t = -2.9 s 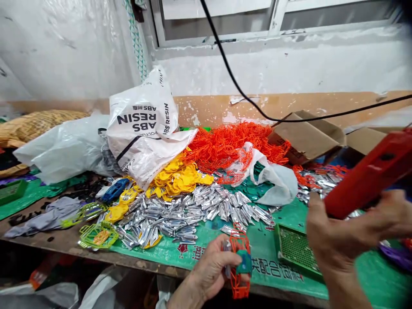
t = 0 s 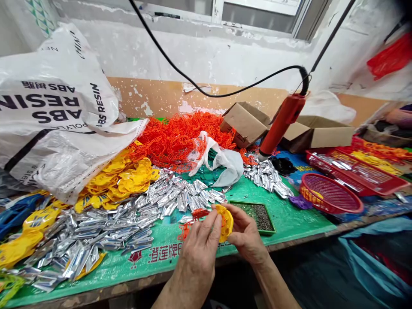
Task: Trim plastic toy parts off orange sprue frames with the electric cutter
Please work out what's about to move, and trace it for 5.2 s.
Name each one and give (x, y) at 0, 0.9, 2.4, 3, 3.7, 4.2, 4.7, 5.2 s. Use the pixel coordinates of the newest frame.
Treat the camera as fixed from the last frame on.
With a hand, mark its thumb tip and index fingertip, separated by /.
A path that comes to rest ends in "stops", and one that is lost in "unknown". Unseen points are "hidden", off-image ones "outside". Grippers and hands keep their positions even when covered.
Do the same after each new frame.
orange toy car frame with teal roof: (196, 220) (198, 222) (200, 274) (198, 272) (204, 266) (210, 275) (203, 291) (202, 291)
yellow toy car hood: (224, 222) (224, 224) (208, 235) (207, 234) (205, 229) (206, 234) (209, 250) (213, 252)
left hand: (207, 240)/(221, 215) (211, 240)/(222, 218) (208, 232)/(210, 240) (210, 240)/(211, 239) (203, 231)/(207, 231) (205, 233)/(208, 236) (213, 252)/(215, 251) (219, 255)/(216, 261)
right hand: (230, 242)/(223, 206) (223, 244)/(222, 211) (211, 241)/(209, 231) (205, 242)/(207, 233) (215, 251)/(210, 238) (216, 259)/(216, 251) (206, 240)/(200, 236) (207, 240)/(207, 241)

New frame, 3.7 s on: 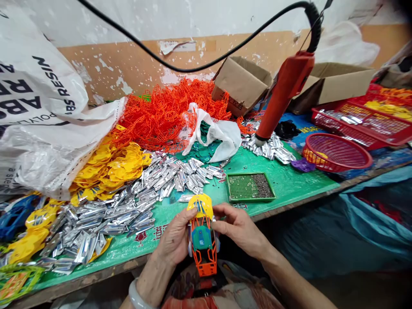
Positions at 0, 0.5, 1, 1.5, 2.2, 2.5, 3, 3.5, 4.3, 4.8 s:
orange toy car frame with teal roof: (203, 240) (208, 248) (202, 263) (202, 262) (202, 265) (204, 265) (203, 262) (205, 265) (203, 275) (202, 267)
yellow toy car hood: (201, 207) (202, 212) (206, 226) (210, 227) (210, 226) (211, 228) (210, 227) (209, 229) (207, 241) (207, 228)
left hand: (200, 209)/(204, 208) (201, 210)/(205, 213) (210, 228)/(213, 226) (215, 230)/(214, 234) (213, 253)/(216, 240) (214, 249)/(218, 236) (214, 243)/(215, 232) (197, 207)/(219, 222) (206, 227)/(211, 242) (207, 231)/(207, 238)
right hand: (212, 226)/(208, 215) (212, 234)/(213, 226) (202, 217)/(196, 214) (205, 217)/(205, 217) (205, 213)/(206, 213) (207, 215)/(206, 215) (209, 214)/(206, 216) (210, 215)/(205, 217) (211, 232)/(202, 230) (218, 211)/(210, 210)

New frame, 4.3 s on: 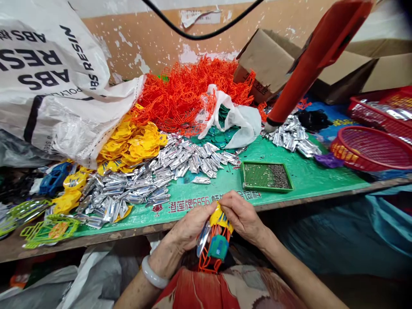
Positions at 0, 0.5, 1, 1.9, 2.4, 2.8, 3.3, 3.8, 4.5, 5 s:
red electric screwdriver: (313, 63) (313, 63) (313, 63) (313, 63) (313, 63) (313, 63) (313, 63) (313, 63) (306, 102) (300, 114)
orange toy car frame with teal roof: (215, 246) (214, 239) (221, 231) (226, 225) (221, 212) (216, 212) (231, 218) (235, 230) (236, 225) (237, 224)
yellow toy car hood: (220, 218) (220, 207) (220, 198) (221, 195) (256, 228) (254, 232) (247, 235) (233, 198) stops
left hand: (220, 206)/(223, 220) (221, 209)/(219, 217) (225, 206)/(222, 213) (227, 201)/(227, 205) (239, 236)/(256, 223) (238, 241)/(249, 223) (234, 235)/(251, 230) (239, 205)/(238, 211) (238, 200)/(238, 206) (238, 199)/(239, 202)
right hand: (224, 211)/(216, 208) (232, 193)/(223, 192) (229, 204)/(225, 194) (229, 199)/(225, 182) (249, 223)/(242, 200) (260, 232)/(256, 228) (254, 231)/(254, 236) (315, 110)/(356, 79) (265, 127)/(268, 121) (261, 133)/(267, 131)

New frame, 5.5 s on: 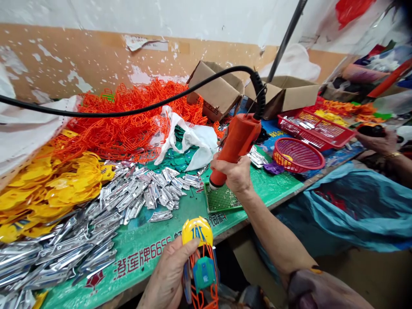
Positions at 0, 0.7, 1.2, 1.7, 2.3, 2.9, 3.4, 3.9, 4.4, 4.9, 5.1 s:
red electric screwdriver: (234, 149) (258, 144) hidden hidden (273, 206) hidden (266, 154) (244, 153) (243, 152) (244, 151) (277, 144)
orange toy car frame with teal roof: (203, 273) (203, 278) (204, 279) (203, 279) (205, 285) (205, 286) (200, 278) (197, 269) (196, 267) (196, 263) (197, 259)
yellow toy car hood: (197, 233) (197, 236) (195, 236) (194, 238) (196, 243) (194, 242) (192, 235) (191, 230) (189, 230) (188, 226) (187, 225)
left hand: (200, 237)/(205, 238) (203, 241)/(203, 247) (203, 240)/(203, 249) (203, 239)/(202, 249) (204, 245)/(204, 255) (202, 244)/(203, 253) (195, 240)/(199, 240) (196, 235)/(200, 236) (194, 233)/(199, 236) (196, 232)/(197, 232) (194, 228)/(195, 230)
right hand: (211, 162)/(216, 158) (222, 162)/(228, 161) (215, 211)/(224, 182) (206, 214)/(208, 210) (213, 220)/(215, 202) (210, 235)/(218, 212) (224, 167)/(230, 164) (216, 166)/(220, 166) (212, 167)/(218, 167) (215, 164)/(220, 162) (233, 168)/(238, 162)

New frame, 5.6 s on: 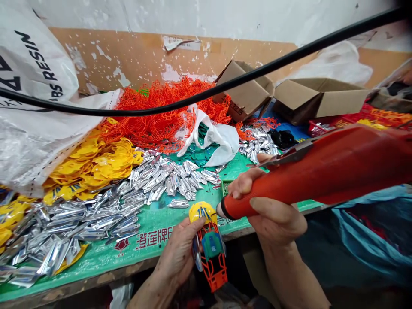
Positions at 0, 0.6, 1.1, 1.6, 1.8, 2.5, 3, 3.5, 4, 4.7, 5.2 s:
red electric screwdriver: (319, 169) (312, 170) (310, 175) (310, 183) (344, 167) (280, 149) (278, 150) (276, 151) (323, 138) (311, 172) (307, 177)
orange toy car frame with teal roof: (211, 247) (210, 246) (211, 248) (210, 251) (210, 254) (213, 269) (213, 271) (214, 275) (214, 250) (213, 253) (212, 255)
yellow toy car hood: (203, 214) (202, 214) (202, 215) (202, 217) (205, 218) (212, 230) (214, 232) (213, 235) (214, 217) (212, 218) (212, 220)
left hand: (209, 216)/(210, 219) (208, 215)/(209, 218) (209, 216)/(209, 220) (209, 218)/(210, 223) (211, 222)/(211, 227) (216, 234)/(216, 245) (219, 237)/(218, 250) (214, 243)/(218, 248) (212, 220)/(215, 222) stops
right hand: (247, 196)/(261, 162) (242, 199)/(254, 171) (240, 203)/(249, 181) (239, 210)/(245, 187) (269, 192)/(282, 172) (249, 159)/(254, 159) (247, 160)/(251, 160) (245, 159)/(249, 160) (269, 159)/(277, 157) (242, 204)/(253, 172) (238, 208)/(244, 188)

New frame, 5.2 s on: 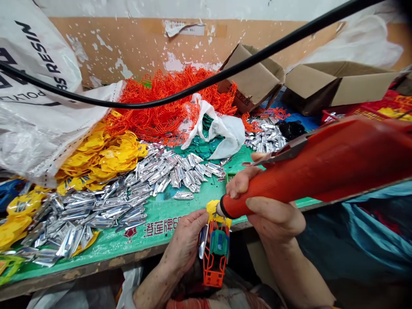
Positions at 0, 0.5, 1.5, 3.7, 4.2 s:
red electric screwdriver: (322, 167) (329, 177) (365, 138) (297, 123) (306, 70)
orange toy car frame with teal roof: (216, 245) (214, 245) (207, 248) hidden hidden
left hand: (215, 213)/(220, 214) (211, 214)/(214, 213) (204, 216)/(204, 221) (128, 263)/(133, 275) (180, 146)/(179, 140)
right hand: (244, 200)/(251, 179) (239, 207)/(249, 180) (269, 179)/(284, 158) (264, 133)/(286, 123) (243, 155)/(248, 141)

